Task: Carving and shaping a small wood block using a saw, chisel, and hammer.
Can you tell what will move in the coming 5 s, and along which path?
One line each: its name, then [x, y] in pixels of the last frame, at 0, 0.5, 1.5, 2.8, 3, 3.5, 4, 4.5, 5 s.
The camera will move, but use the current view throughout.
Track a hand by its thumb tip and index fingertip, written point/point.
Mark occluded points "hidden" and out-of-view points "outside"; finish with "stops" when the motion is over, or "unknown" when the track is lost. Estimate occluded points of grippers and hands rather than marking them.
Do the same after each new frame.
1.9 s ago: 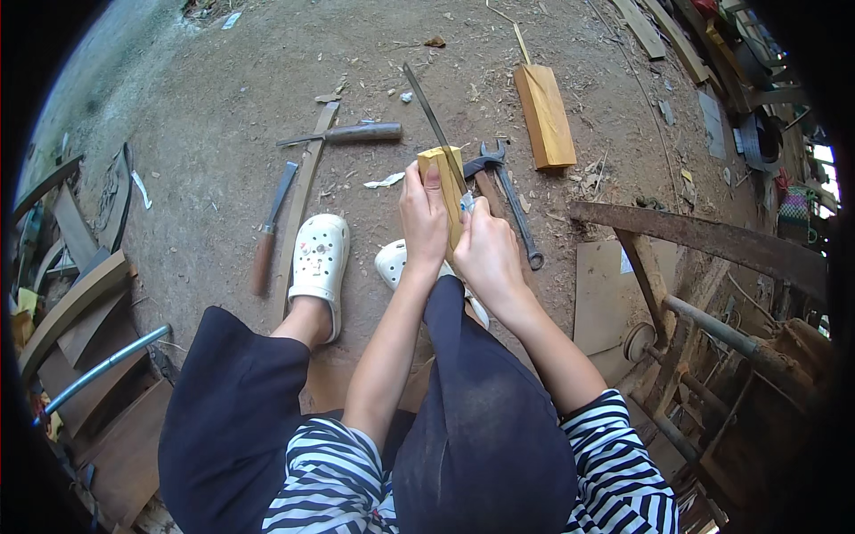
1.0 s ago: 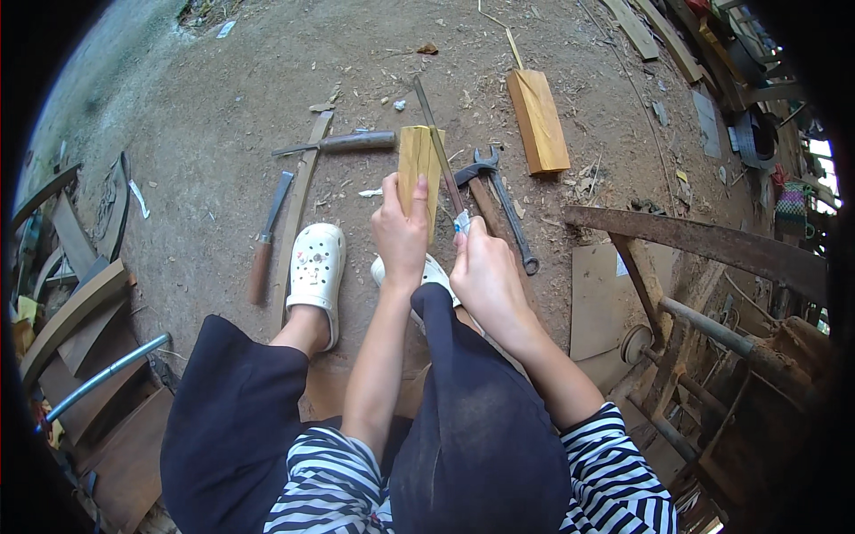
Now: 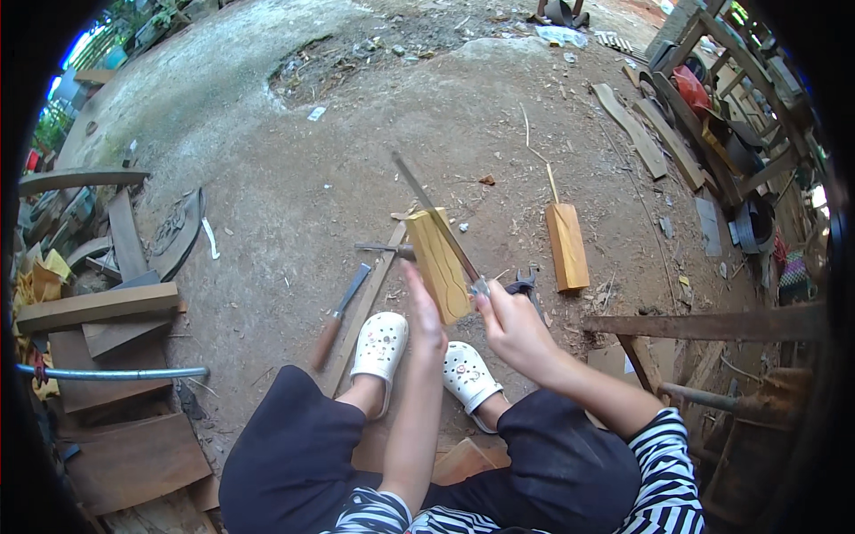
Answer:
small yellow wood block: [440, 264] [444, 279] [485, 287] [460, 313] [460, 313] [462, 322] stops
hacksaw blade with wrapped grip: [445, 234] [456, 236] [509, 256] [556, 296] stops
left hand: [413, 262]/[447, 258] [448, 279]/[450, 294] [490, 304]/[475, 299] [469, 322]/[458, 302] [470, 321]/[458, 301] [470, 330]/[461, 309] [447, 355]/[407, 310] [276, 340]/[264, 333] [309, 338]/[298, 333]
right hand: [481, 300]/[487, 306] [480, 295]/[488, 304] [533, 316]/[533, 327] [529, 350]/[541, 340] [530, 349]/[541, 340] [532, 352]/[541, 337] [500, 330]/[510, 300] [494, 349]/[492, 347] [493, 348]/[494, 349]

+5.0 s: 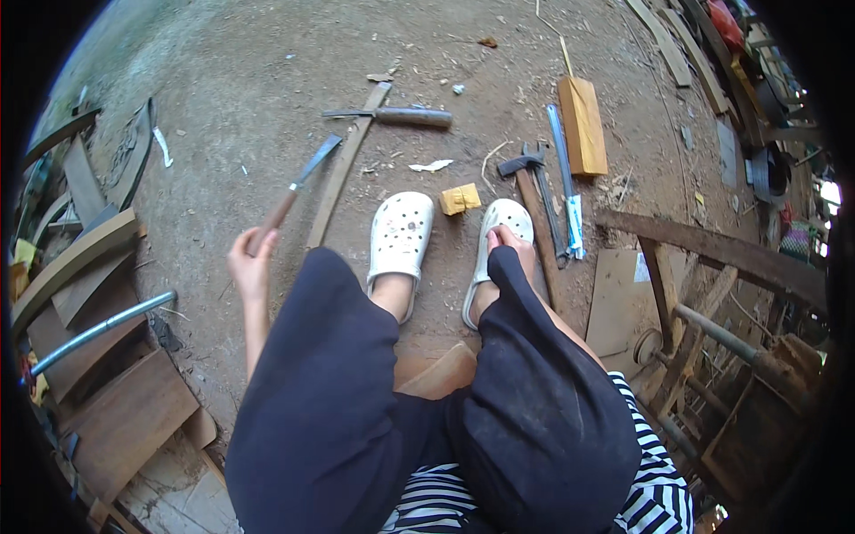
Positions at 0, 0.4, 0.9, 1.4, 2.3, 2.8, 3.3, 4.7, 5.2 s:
flat chisel with brown wooden handle: [294, 188] [261, 217] [431, 186] [469, 197] [447, 223] [505, 202] [510, 214] [489, 204] [491, 143]
left hand: [272, 232]/[261, 229] [173, 208]/[184, 200] [290, 135]/[301, 188] [419, 148]/[411, 193] [533, 198]/[512, 227] [515, 169]/[492, 207] [466, 190]/[446, 234] [516, 168]/[496, 206] [585, 172]/[559, 192]
right hand: [492, 234]/[493, 235] [492, 234]/[492, 235] [457, 220]/[463, 170] [458, 218]/[454, 187] [456, 214]/[453, 185] [457, 215]/[451, 186] [452, 215]/[446, 186] [478, 214]/[487, 185] [534, 254]/[549, 241]

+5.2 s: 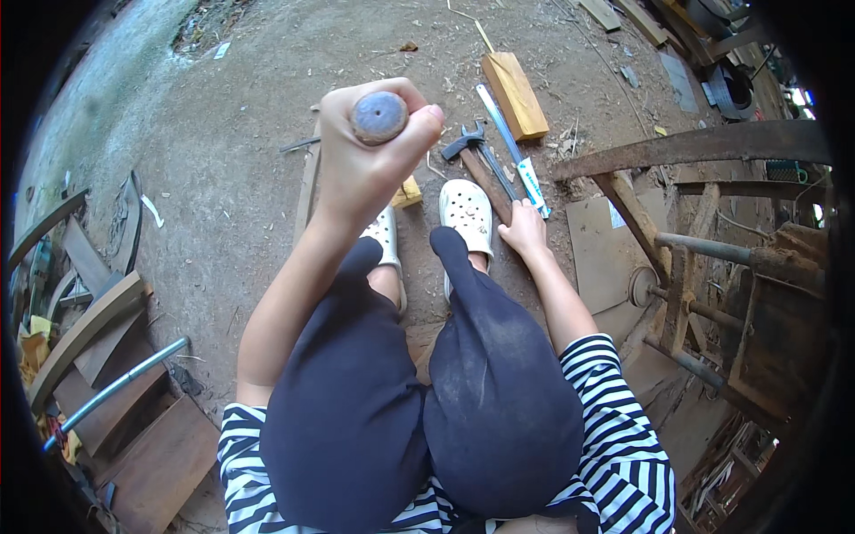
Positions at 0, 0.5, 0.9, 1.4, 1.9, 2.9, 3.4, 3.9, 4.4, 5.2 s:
flat chisel with brown wooden handle: [382, 125] [386, 140] [412, 138] [404, 134] [371, 160] [362, 244] [363, 200] [367, 180] [357, 160] [354, 161]
claw hammer with wooden handle: [492, 191] [533, 220] [789, 305] [773, 395] [626, 344] [567, 362] [561, 367] [534, 379] [534, 366] [539, 347]
left hand: [440, 113]/[429, 138] [434, 120]/[419, 142] [459, 125]/[442, 145] [454, 120]/[433, 141] [408, 145]/[399, 164] [406, 235]/[388, 240] [406, 182]/[394, 194] [404, 153]/[393, 169] [394, 135]/[378, 148] [390, 144]/[371, 153]
right hand: [505, 227]/[517, 211] [515, 250]/[524, 215] [706, 347]/[709, 318] [711, 402]/[737, 362] [596, 344]/[592, 336] [548, 361]/[545, 365] [537, 371]/[534, 367] [510, 384]/[509, 375] [512, 377]/[508, 367] [522, 363]/[515, 354]

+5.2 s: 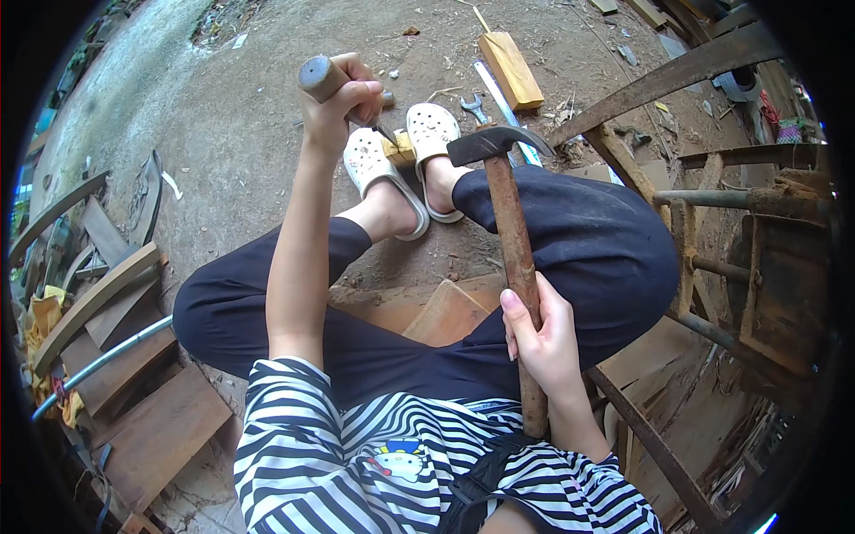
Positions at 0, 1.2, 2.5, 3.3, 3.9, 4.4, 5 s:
flat chisel with brown wooden handle: [346, 100] [381, 93] [387, 81] [394, 80] stops
claw hammer with wooden handle: [518, 263] [484, 150] [658, 26] [602, 46] [575, 117] [667, 9] [518, 131]
left hand: [375, 85]/[360, 95] [415, 73]/[406, 80] [423, 68]/[412, 80] [425, 71]/[416, 82] [429, 71]/[417, 84] stops
right hand: [507, 291]/[502, 287] [500, 188]/[533, 166] [586, 116]/[604, 114] [566, 139]/[584, 114] [568, 157]/[594, 147] [629, 145]/[643, 134] [530, 185]/[552, 161]

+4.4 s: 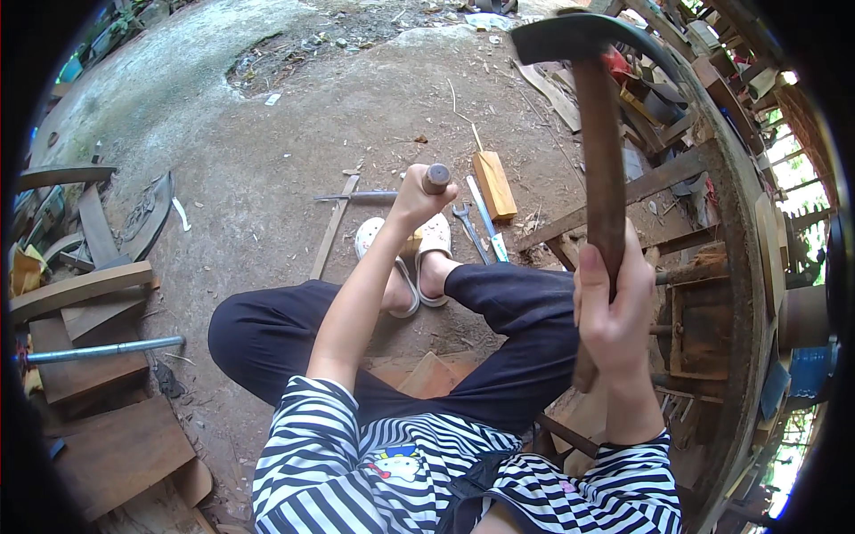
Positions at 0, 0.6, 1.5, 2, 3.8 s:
claw hammer with wooden handle: [605, 190] [521, 244] [591, 207] [603, 178] [552, 222]
right hand: [577, 254]/[584, 248] [526, 274]/[537, 261] [569, 255]/[571, 248] [575, 227]/[579, 227] [546, 242]/[556, 239]

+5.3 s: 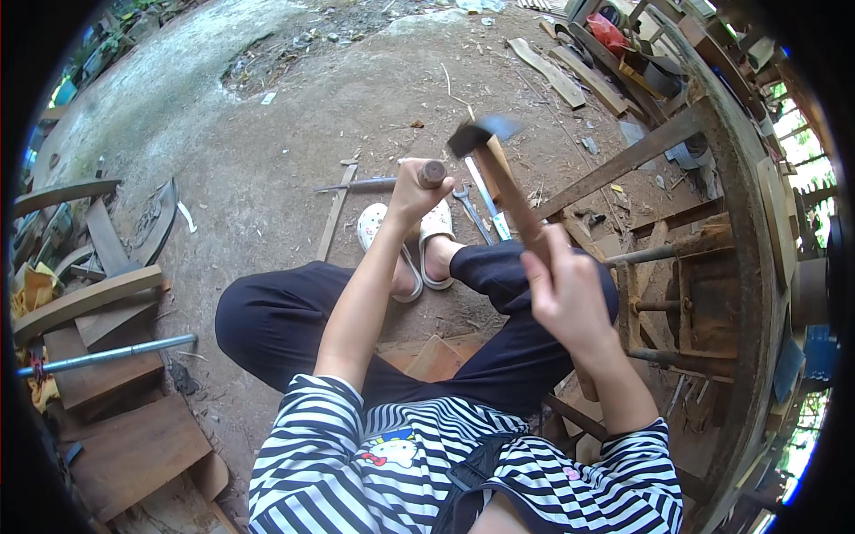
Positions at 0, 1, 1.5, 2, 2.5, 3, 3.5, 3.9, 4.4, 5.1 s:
flat chisel with brown wooden handle: [426, 187] [424, 176] [430, 177] [432, 175] [431, 176] [430, 174] [433, 176] [435, 176] [424, 177] [416, 172]
claw hammer with wooden handle: [530, 234] [523, 207] [528, 215] [586, 162] [531, 205] [515, 234] [551, 200] [555, 198] [569, 233] [567, 245]
left hand: [455, 180]/[440, 187] [451, 172]/[437, 180] [452, 175]/[446, 180] [454, 175]/[446, 179] [455, 176]/[445, 181] [453, 173]/[443, 180] [458, 173]/[445, 181] [457, 174]/[443, 180] [450, 174]/[441, 179] [438, 177]/[434, 179]
right hand: [528, 252]/[537, 232] [519, 227]/[528, 214] [522, 234]/[537, 222] [551, 212]/[564, 202] [519, 233]/[537, 221] [514, 245]/[530, 232] [542, 224]/[556, 219] [542, 221]/[558, 217] [556, 256]/[564, 240] [554, 261]/[555, 259]

